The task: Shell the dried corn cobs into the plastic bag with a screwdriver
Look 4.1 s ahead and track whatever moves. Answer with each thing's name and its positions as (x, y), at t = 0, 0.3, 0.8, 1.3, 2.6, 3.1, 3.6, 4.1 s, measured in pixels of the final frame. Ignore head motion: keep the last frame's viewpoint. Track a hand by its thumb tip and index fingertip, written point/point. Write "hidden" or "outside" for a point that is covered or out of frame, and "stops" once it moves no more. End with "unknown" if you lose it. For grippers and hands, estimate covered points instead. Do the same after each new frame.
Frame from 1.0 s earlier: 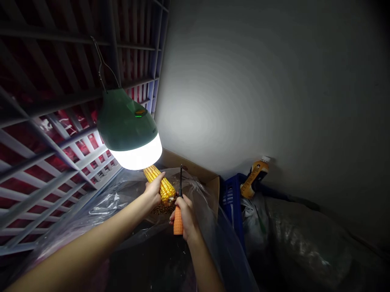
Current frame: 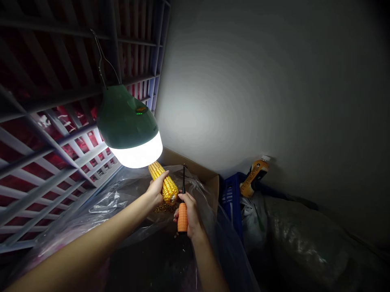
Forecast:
left hand: (169, 170)/(167, 176) (170, 171)/(165, 176) (169, 172)/(169, 178) (169, 170)/(168, 175) (170, 169)/(161, 172) (168, 171)/(158, 175) (166, 168)/(161, 175) unknown
right hand: (180, 195)/(178, 193) (177, 195)/(176, 194) (177, 199)/(177, 194) (179, 191)/(177, 192) (176, 193)/(175, 195) (172, 196)/(173, 193) (170, 194)/(171, 193) (173, 198)/(172, 193)

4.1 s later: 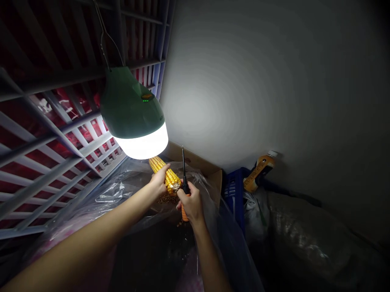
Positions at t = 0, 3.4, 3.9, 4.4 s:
orange-handled screwdriver: (185, 186) (179, 191) stops
right hand: (178, 190)/(176, 185) (177, 199)/(183, 179) (178, 199)/(183, 177) (180, 198)/(183, 179)

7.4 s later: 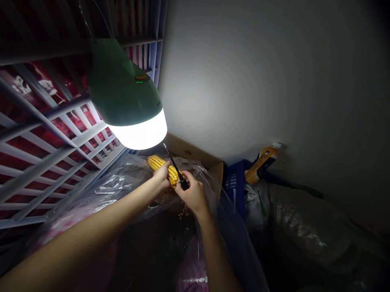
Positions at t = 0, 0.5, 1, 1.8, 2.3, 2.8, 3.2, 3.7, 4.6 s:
yellow dried corn cob: (165, 170) (164, 169) (166, 168) (166, 165) (191, 173) (209, 198) (198, 168) (190, 166) (191, 175)
orange-handled screwdriver: (182, 181) (184, 180) (188, 179) (187, 185) (210, 180) (230, 187) (245, 192) (284, 195) (228, 187)
large clear plastic bag: (156, 224) (156, 224) (156, 224) (156, 224) (157, 220) (160, 217) (162, 214) (165, 216) (160, 219)
left hand: (171, 162)/(171, 164) (171, 161)/(171, 164) (171, 159)/(166, 164) (170, 156)/(167, 160) (199, 169)/(200, 170) (199, 211)/(208, 187) (197, 183)/(198, 161) (194, 174)/(194, 162) (192, 166)/(205, 171)
right hand: (178, 185)/(180, 173) (179, 185)/(180, 173) (178, 179)/(181, 175) (185, 177)/(184, 175) (203, 178)/(203, 177) unknown

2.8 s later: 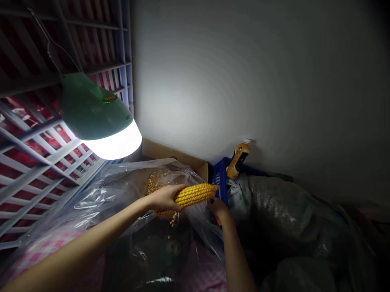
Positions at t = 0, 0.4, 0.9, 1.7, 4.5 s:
yellow dried corn cob: (190, 196) (178, 170) (169, 169) (169, 177) (158, 205)
orange-handled screwdriver: (210, 184) (224, 186) (249, 182) (203, 183) (163, 273)
left hand: (181, 209)/(189, 187) (177, 184)/(178, 164) (173, 176)/(174, 166) (169, 169)/(182, 172) (164, 189)/(167, 200)

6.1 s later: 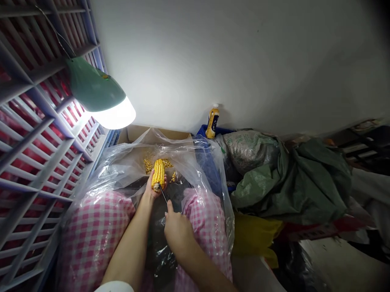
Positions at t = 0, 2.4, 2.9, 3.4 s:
right hand: (169, 215)/(170, 202) (170, 209)/(171, 203) stops

